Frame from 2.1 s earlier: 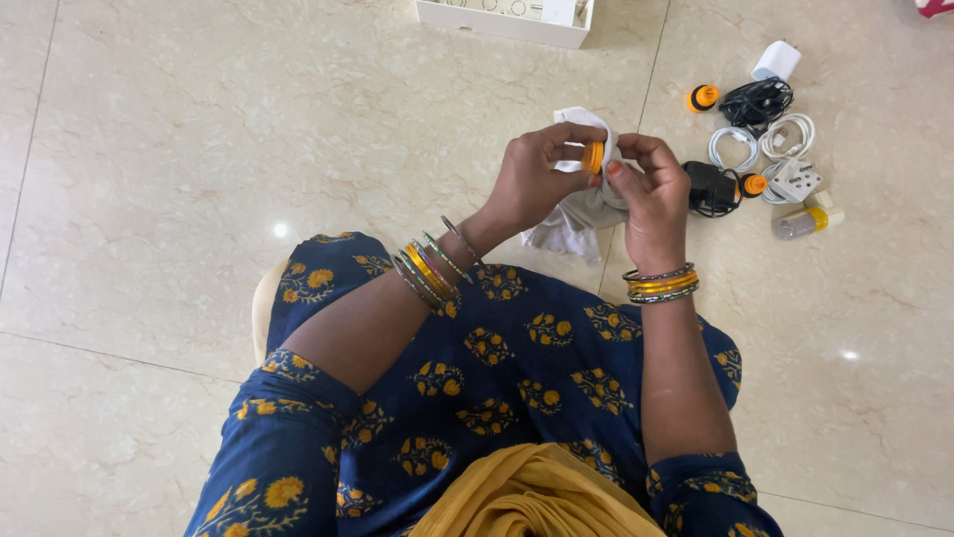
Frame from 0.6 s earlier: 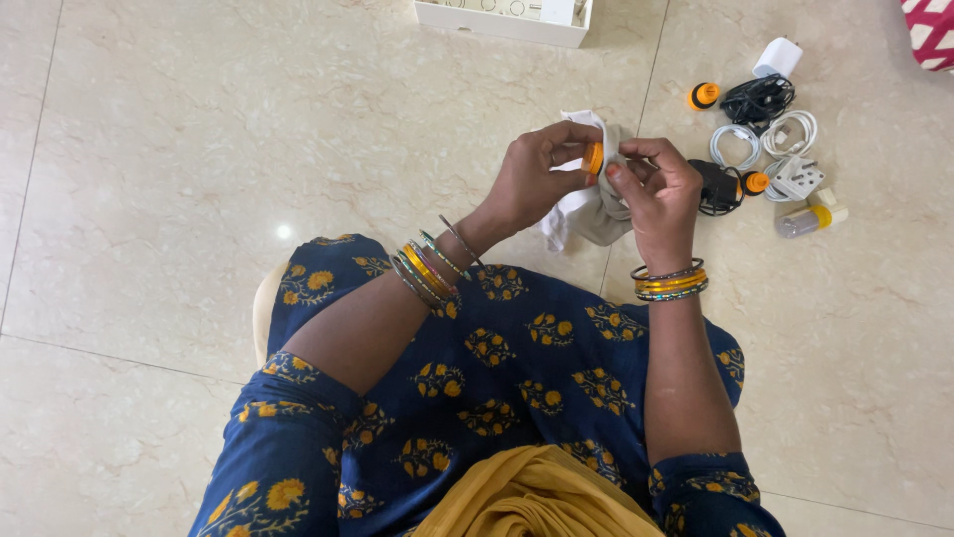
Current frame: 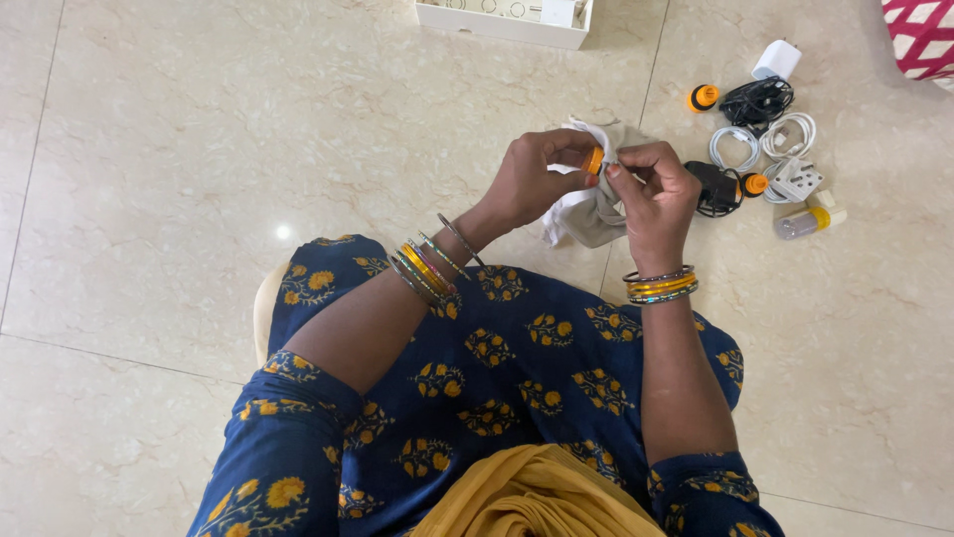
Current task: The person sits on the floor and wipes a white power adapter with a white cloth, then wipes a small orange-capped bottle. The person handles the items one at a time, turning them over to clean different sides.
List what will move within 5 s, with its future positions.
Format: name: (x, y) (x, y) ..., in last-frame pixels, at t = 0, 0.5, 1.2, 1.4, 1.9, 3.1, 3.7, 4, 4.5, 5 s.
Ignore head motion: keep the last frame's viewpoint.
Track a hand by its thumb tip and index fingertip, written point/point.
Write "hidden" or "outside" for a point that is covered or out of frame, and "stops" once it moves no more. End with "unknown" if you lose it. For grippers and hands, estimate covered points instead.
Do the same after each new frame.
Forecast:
white cloth: (590, 201) (611, 191) (583, 194) (595, 159) (588, 195) (594, 166) (627, 172) (626, 175) (608, 185) (603, 184)
left hand: (593, 185)/(595, 148) (596, 188)/(608, 144) (590, 176)/(596, 134) (588, 168)/(594, 135) (592, 181)/(608, 140) (581, 176)/(590, 137) (584, 172)/(609, 126) (588, 172)/(609, 124) (594, 171)/(598, 133) (594, 184)/(597, 134)
right hand: (612, 168)/(621, 165) (634, 153)/(646, 152) (598, 174)/(613, 142) (594, 176)/(604, 147) (607, 178)/(623, 157) (594, 176)/(604, 164) (678, 143)/(688, 126) (659, 153)/(674, 134) (604, 169)/(617, 148) (606, 175)/(613, 156)

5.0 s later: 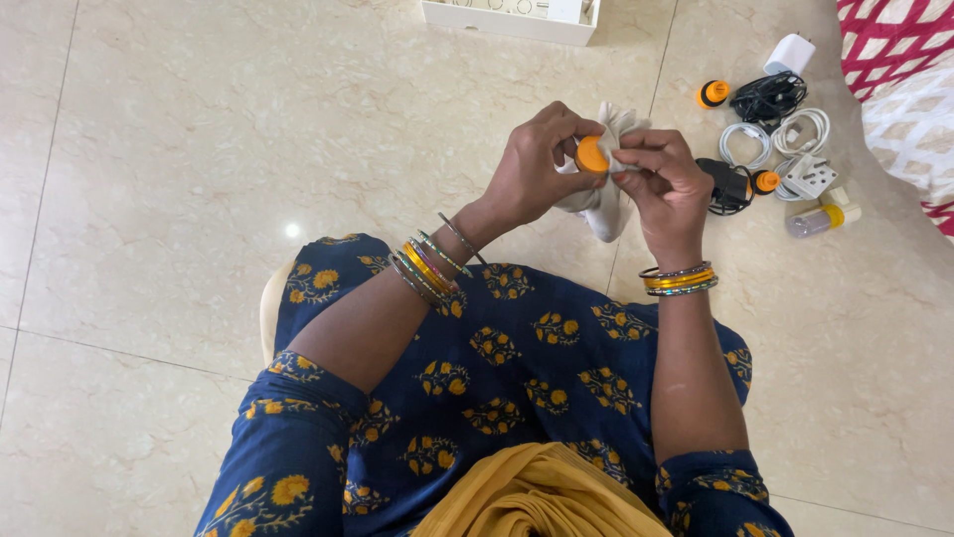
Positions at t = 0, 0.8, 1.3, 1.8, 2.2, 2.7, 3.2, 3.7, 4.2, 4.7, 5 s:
white cloth: (608, 182) (607, 180) (596, 188) (596, 194) (600, 196) (602, 189) (598, 188) (596, 187) (601, 193) (596, 195) (596, 199)
left hand: (599, 182)/(602, 132) (590, 169)/(583, 128) (601, 179)/(592, 135) (593, 181)/(604, 132) (599, 177)/(602, 128) (597, 173)/(600, 128) (592, 164)/(593, 132) (592, 166)/(602, 125) (597, 176)/(610, 137) stops

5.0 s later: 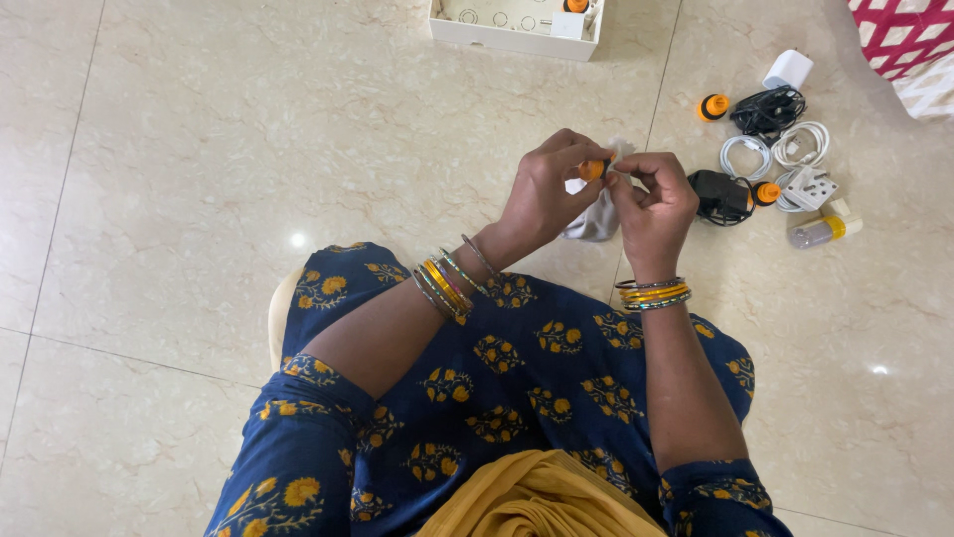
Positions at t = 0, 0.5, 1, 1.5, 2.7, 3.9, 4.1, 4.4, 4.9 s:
small black bottle with orange cap: (593, 170) (599, 182) (595, 184) (606, 188) (598, 177) stops
white cloth: (598, 207) (603, 197) (599, 196) (584, 175) (623, 175) (575, 194) (587, 216) (611, 222) (599, 220)
left hand: (603, 179)/(609, 151) (608, 199)/(615, 165) (608, 193)/(605, 171) (606, 206)/(634, 172) (598, 199)/(600, 157) (602, 194)/(616, 164) (598, 196)/(611, 163) (600, 195)/(604, 157) (604, 198)/(615, 161)
right hand: (612, 174)/(622, 166) (618, 181)/(625, 164) (613, 179)/(628, 169) (629, 172)/(635, 163) (670, 153)/(672, 145) (608, 192)/(620, 164) (614, 182)/(620, 166) (618, 180)/(626, 171) (612, 179)/(626, 173)

